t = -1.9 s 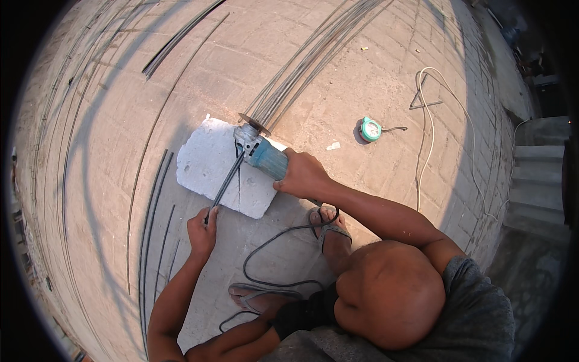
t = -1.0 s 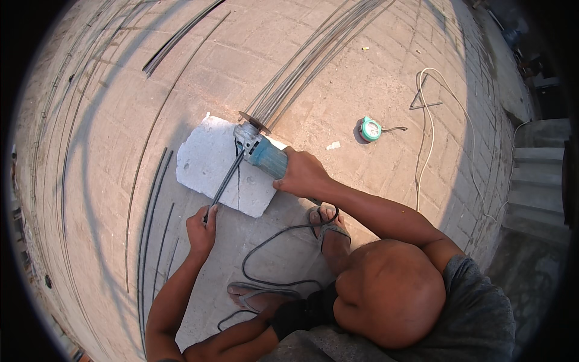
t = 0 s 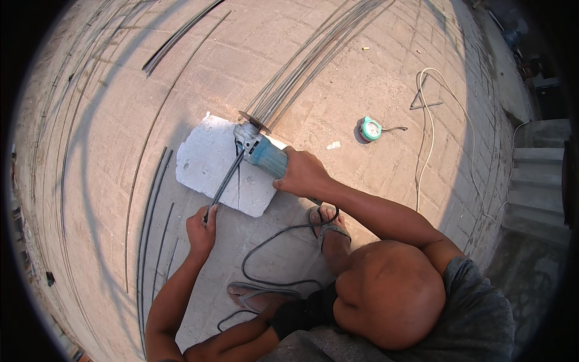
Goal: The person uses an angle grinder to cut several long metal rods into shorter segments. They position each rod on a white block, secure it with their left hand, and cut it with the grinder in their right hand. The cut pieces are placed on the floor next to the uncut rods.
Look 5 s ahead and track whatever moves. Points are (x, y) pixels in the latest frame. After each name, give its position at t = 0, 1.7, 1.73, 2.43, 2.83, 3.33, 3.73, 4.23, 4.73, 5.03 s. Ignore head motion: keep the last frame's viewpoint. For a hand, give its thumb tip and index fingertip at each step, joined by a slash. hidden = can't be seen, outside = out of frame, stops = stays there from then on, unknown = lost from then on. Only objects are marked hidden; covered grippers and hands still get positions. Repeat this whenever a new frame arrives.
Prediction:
teal angle grinder: (264, 153) (265, 154) (265, 154) (265, 153) (266, 154) (265, 154) (269, 157) (317, 102) (282, 135) (281, 138)
long thin metal rod: (224, 180) (224, 181) (224, 181) (225, 181) (225, 181) (224, 181) (217, 167) (222, 167) (222, 160) (207, 164)
long thin metal rod: (227, 181) (227, 182) (227, 182) (228, 182) (228, 181) (227, 182) (224, 167) (228, 169) (229, 165) (226, 170)
left hand: (214, 207)/(213, 211) (215, 207)/(213, 209) (215, 207)/(213, 209) (215, 207)/(212, 209) (214, 207)/(212, 210) (214, 208)/(212, 210) (209, 201)/(208, 208) (214, 199)/(210, 211) (210, 195)/(215, 209) (201, 193)/(203, 198)
right hand: (280, 185)/(290, 159) (279, 185)/(289, 159) (279, 185)/(289, 159) (279, 185)/(289, 159) (279, 184)/(290, 160) (279, 185)/(289, 159) (284, 190)/(296, 162) (308, 134)/(322, 113) (290, 166)/(298, 136) (289, 170)/(296, 139)

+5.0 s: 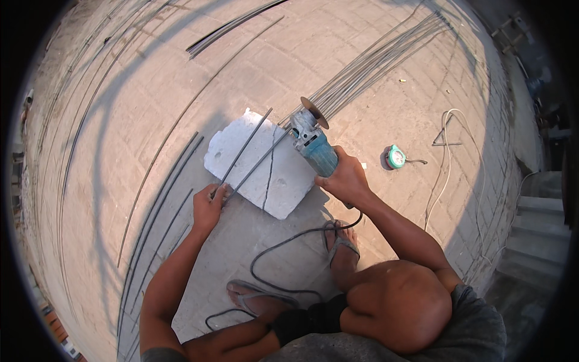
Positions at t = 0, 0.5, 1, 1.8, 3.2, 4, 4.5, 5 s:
teal angle grinder: (317, 149) (292, 157) (289, 154) (293, 153) (315, 142) (344, 134) (339, 138) (348, 134)
long thin metal rod: (237, 158) (226, 152) (223, 157) (223, 157) (223, 157) (219, 166) (245, 175) (238, 181)
long thin metal rod: (254, 168) (248, 173) (246, 173) (249, 171) (256, 167) (245, 179) (248, 176) (240, 182)
left hand: (225, 185)/(225, 191) (226, 200)/(218, 197) (228, 200)/(227, 195) (229, 199)/(228, 197) (233, 198)/(230, 199) (219, 207)/(204, 197) (227, 211)/(217, 213) (203, 235)/(197, 243)
right hand: (319, 180)/(330, 153) (302, 188)/(313, 161) (298, 186)/(310, 162) (300, 185)/(312, 163) (312, 173)/(325, 148) (333, 163)/(334, 150) (329, 167)/(331, 151) (336, 163)/(339, 149)

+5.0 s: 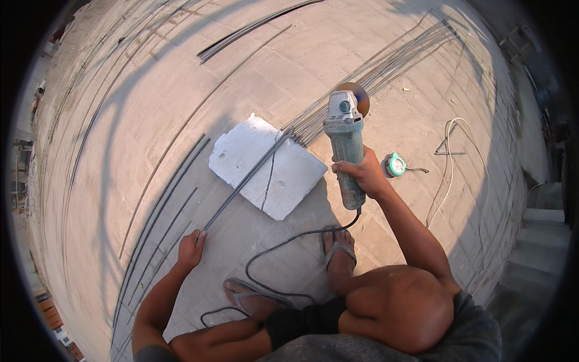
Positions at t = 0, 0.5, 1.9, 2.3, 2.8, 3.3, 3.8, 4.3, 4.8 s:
teal angle grinder: (346, 140) (382, 108) (366, 124) (361, 120) (352, 110) (349, 109) (369, 114) (373, 119) (352, 119)
long thin metal rod: (242, 184) (265, 140) (201, 241) (195, 252) (238, 202) (281, 118) (335, 97) (313, 107) (273, 160)
long thin metal rod: (243, 185) (267, 141) (202, 242) (197, 252) (240, 204) (286, 119) (340, 98) (316, 109) (275, 163)
left hand: (205, 233)/(198, 241) (252, 159)/(240, 176) (188, 271)/(177, 265) (179, 277)/(175, 279) (185, 261)/(178, 266) (264, 139)/(251, 156) (313, 118)/(310, 121) (305, 132)/(297, 119) (195, 251)/(194, 252)
right hand: (333, 168)/(338, 155) (368, 131)/(365, 121) (353, 130)/(352, 118) (352, 128)/(350, 123) (339, 138)/(341, 125) (334, 141)/(339, 120) (353, 139)/(357, 125) (356, 143)/(355, 132) (337, 149)/(340, 133)

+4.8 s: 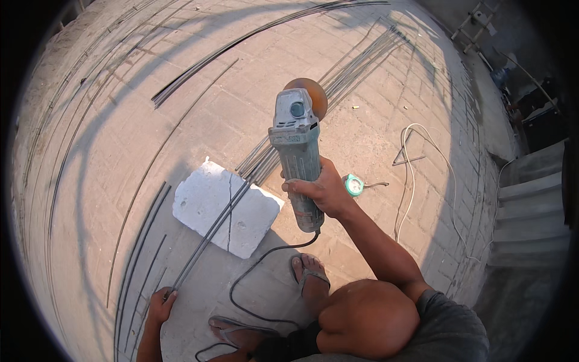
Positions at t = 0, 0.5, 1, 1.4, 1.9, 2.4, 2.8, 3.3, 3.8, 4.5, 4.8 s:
teal angle grinder: (299, 154) (275, 165) (279, 166) (275, 165) (279, 166) (268, 190) (252, 200) stops
long thin metal rod: (235, 197) (234, 195) (232, 193) (235, 192) (231, 193) (225, 204) (217, 212) stops
long thin metal rod: (238, 200) (237, 196) (234, 195) (237, 193) (234, 195) (227, 205) (219, 214) stops
left hand: (175, 294)/(174, 294) (174, 290)/(173, 290) (191, 263)/(187, 267) (198, 248)/(192, 260) (207, 235)/(200, 248) (207, 235)/(205, 244) (206, 235)/(201, 244) stops
right hand: (287, 187)/(289, 169) (264, 201)/(270, 175) (269, 200)/(274, 174) (265, 199)/(271, 175) (272, 202)/(280, 178) (272, 219)/(282, 193) (262, 230)/(271, 204) stops

